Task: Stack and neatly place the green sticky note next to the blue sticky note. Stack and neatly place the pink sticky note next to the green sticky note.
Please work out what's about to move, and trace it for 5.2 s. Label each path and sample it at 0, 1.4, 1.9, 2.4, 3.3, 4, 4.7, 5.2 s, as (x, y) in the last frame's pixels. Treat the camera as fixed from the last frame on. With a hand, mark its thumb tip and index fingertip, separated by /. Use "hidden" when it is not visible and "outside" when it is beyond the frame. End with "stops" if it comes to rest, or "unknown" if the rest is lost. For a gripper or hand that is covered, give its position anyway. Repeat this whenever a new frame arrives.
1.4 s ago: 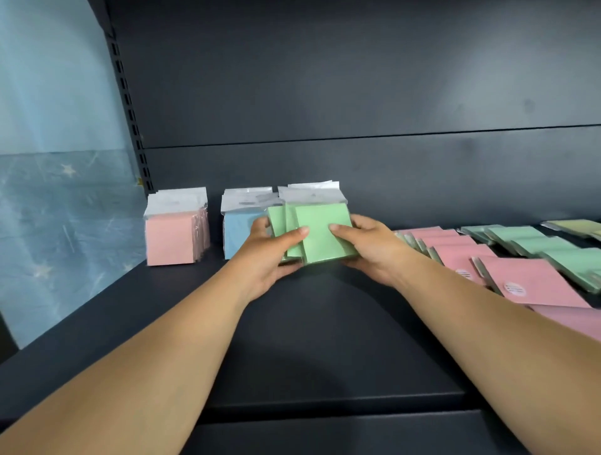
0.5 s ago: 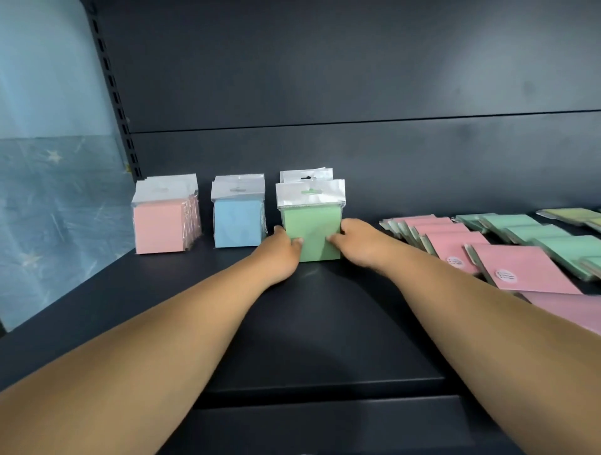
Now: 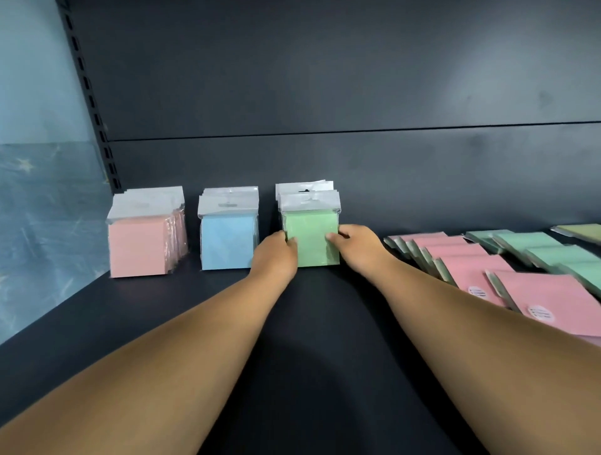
pink sticky note pad: (421, 236) (421, 236) (421, 236) (421, 236) (398, 214) (387, 212) (388, 209) (398, 204)
pink sticky note pad: hidden hidden hidden hidden hidden (411, 241) (442, 194) (404, 216)
left hand: (289, 234)/(287, 247) (292, 212)/(278, 223) (406, 242)/(391, 257) (392, 217)/(372, 240) (378, 200)/(383, 206) (363, 202)/(368, 200) (364, 198)/(366, 197) (401, 202)/(389, 195)
right hand: (327, 232)/(329, 245) (367, 201)/(373, 202) (499, 223)/(514, 242) (422, 216)/(436, 229) (420, 223)/(432, 231) (426, 229)/(430, 230) (455, 177)/(461, 171) (418, 188)/(419, 192)

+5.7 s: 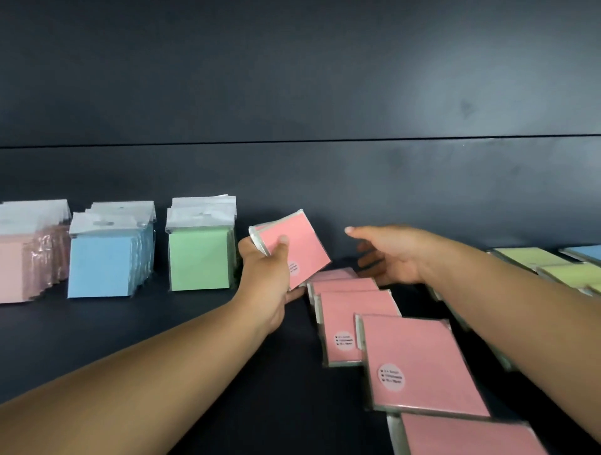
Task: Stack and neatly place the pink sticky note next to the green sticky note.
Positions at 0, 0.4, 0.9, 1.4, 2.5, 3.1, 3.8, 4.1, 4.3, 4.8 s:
pink sticky note pad: (294, 248) (283, 236) (280, 239) (305, 247) hidden hidden hidden hidden hidden hidden
pink sticky note pad: (332, 276) (332, 263) (360, 230) (324, 251) (302, 246) stops
pink sticky note pad: (345, 286) (345, 286) (345, 286) (345, 286) (345, 286) (345, 286) (329, 273) (310, 267) (288, 262) (274, 257)
pink sticky note pad: (356, 325) (356, 325) (356, 325) (356, 325) (356, 325) (356, 325) (356, 325) (356, 325) (356, 325) (344, 338)
left hand: (280, 230)/(272, 231) (271, 222)/(263, 221) (270, 224)/(263, 224) (314, 243)/(296, 226) (289, 240)/(286, 236) (292, 242)/(280, 257) (317, 261)/(300, 241) (294, 255)/(298, 242) (271, 247)/(275, 234) (266, 236)/(268, 224)
right hand: (340, 231)/(348, 249) (346, 243)/(350, 243) (375, 212)/(384, 204) (334, 221)/(336, 217) (321, 245)/(317, 244) (327, 245)/(349, 259) (353, 230)/(348, 238) (352, 249)/(350, 257) (343, 289)/(361, 304) (297, 329)/(345, 316)

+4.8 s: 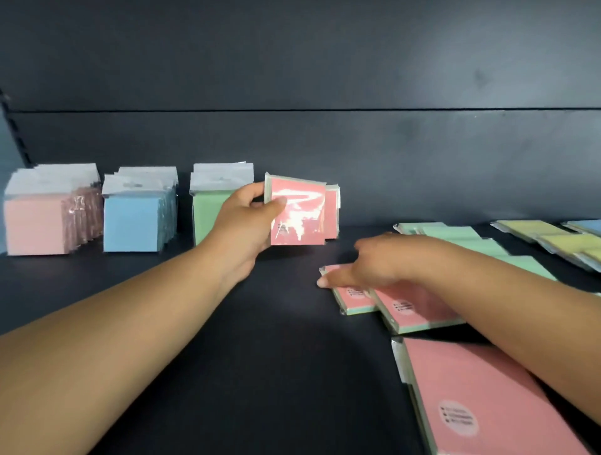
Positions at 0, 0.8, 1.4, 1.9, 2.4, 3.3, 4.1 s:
pink sticky note pad: (296, 211) (328, 265) (315, 243) hidden hidden hidden hidden
pink sticky note pad: (354, 289) (345, 251) (327, 250) (325, 249) (319, 246) (318, 246) hidden
pink sticky note pad: (418, 306) (418, 306) (418, 306) (418, 306) (407, 292) (344, 238) (345, 259)
left hand: (285, 197)/(288, 185) (339, 248)/(340, 225) (317, 255)/(322, 214) (316, 258)/(319, 218) (314, 255)/(313, 217) (338, 256)/(332, 215) (329, 269)/(338, 232)
right hand: (312, 280)/(355, 273) (315, 214)/(345, 224) (340, 220)/(346, 206) (360, 230)/(366, 223) (379, 306)/(395, 276) (340, 224)/(349, 208) (380, 269)/(399, 282)

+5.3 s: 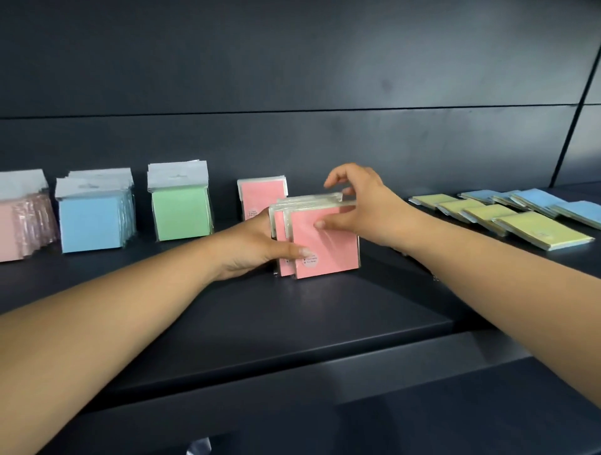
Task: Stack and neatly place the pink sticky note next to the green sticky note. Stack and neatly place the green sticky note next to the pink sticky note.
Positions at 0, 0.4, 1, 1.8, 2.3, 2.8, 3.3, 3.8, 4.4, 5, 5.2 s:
pink sticky note pad: (325, 241) (294, 232) (283, 231) (265, 204) stops
green sticky note pad: hidden hidden hidden hidden hidden hidden hidden (361, 200) (363, 200) (363, 172) (353, 180)
left hand: (312, 259)/(324, 214) (290, 251)/(302, 218) (286, 252)/(276, 212) (260, 210)/(259, 207) (262, 205)/(257, 209) (255, 201)/(253, 211) (252, 204)/(241, 213) (333, 204)/(324, 213) (349, 189)/(335, 203) (348, 168)/(348, 166) (335, 169)/(339, 171)
right hand: (309, 220)/(317, 185) (308, 224)/(294, 211) (292, 233)/(292, 234) (281, 211)/(284, 211) (272, 213)/(277, 218) (275, 207)/(277, 214) (279, 202)/(295, 207) (383, 196)/(404, 203) (360, 187)/(365, 199) (368, 158)/(367, 157) (358, 165)/(361, 170)

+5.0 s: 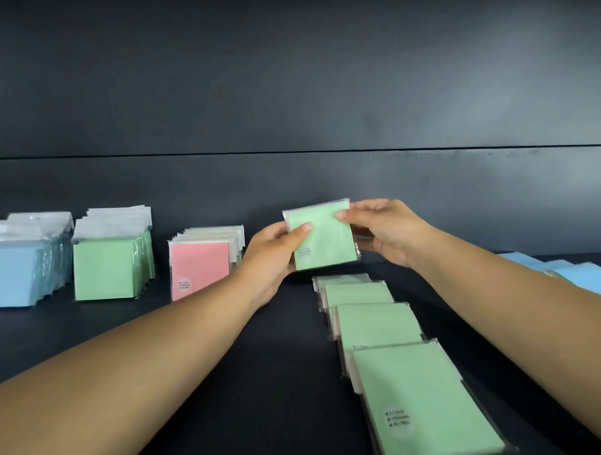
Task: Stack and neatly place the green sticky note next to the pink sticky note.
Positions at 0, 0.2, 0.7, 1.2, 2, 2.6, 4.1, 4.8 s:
green sticky note pad: (321, 235) (298, 248) (261, 272) (262, 273) (258, 264) (256, 270) hidden hidden
green sticky note pad: (342, 281) (342, 281) (341, 280) (347, 259) (303, 250) (278, 270) (269, 269) (286, 254)
green sticky note pad: (357, 294) (357, 294) (357, 294) (357, 294) (357, 294) (357, 294) (338, 241) (293, 263)
left hand: (307, 226)/(311, 222) (283, 228)/(287, 232) (251, 245)/(247, 251) (252, 248)/(254, 251) (240, 221)/(269, 236) (264, 252)/(263, 249) (247, 238)/(251, 247) (280, 244)/(276, 234)
right hand: (333, 214)/(334, 213) (314, 224)/(318, 231) (316, 268)/(343, 267) (338, 255)/(340, 249) (289, 221)/(292, 221) (323, 279)/(344, 277) (354, 214)/(362, 204) (313, 237)/(304, 237)

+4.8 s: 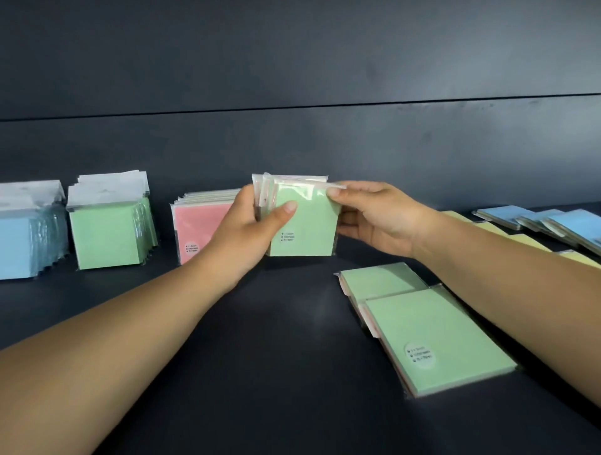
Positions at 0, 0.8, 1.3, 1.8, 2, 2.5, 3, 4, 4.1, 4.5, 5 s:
green sticky note pad: (382, 282) (383, 284) (384, 256) (333, 216) (327, 225) (315, 246) (320, 247) (329, 256) (328, 255) hidden hidden
green sticky note pad: (437, 340) (437, 340) (437, 340) (437, 340) (437, 340) (437, 340) (437, 340) (404, 274) (386, 250) (345, 251) (331, 253)
left hand: (290, 199)/(285, 190) (290, 222)/(288, 233) (291, 221)/(298, 231) (294, 201)/(311, 216) (316, 226)/(324, 214) (323, 246)/(313, 212) (332, 245)/(298, 210) (331, 240)/(299, 216) (331, 238)/(300, 214) (337, 253)/(300, 214) (345, 266)/(320, 214)
right hand: (323, 192)/(314, 191) (354, 272)/(374, 272) (378, 245)/(375, 240) (328, 199)/(335, 195) (322, 205)/(338, 191) (310, 230)/(320, 207) (316, 228)/(326, 206) (392, 265)/(400, 238) (389, 235)/(389, 218) (345, 231)/(353, 215) (340, 249)/(333, 216)

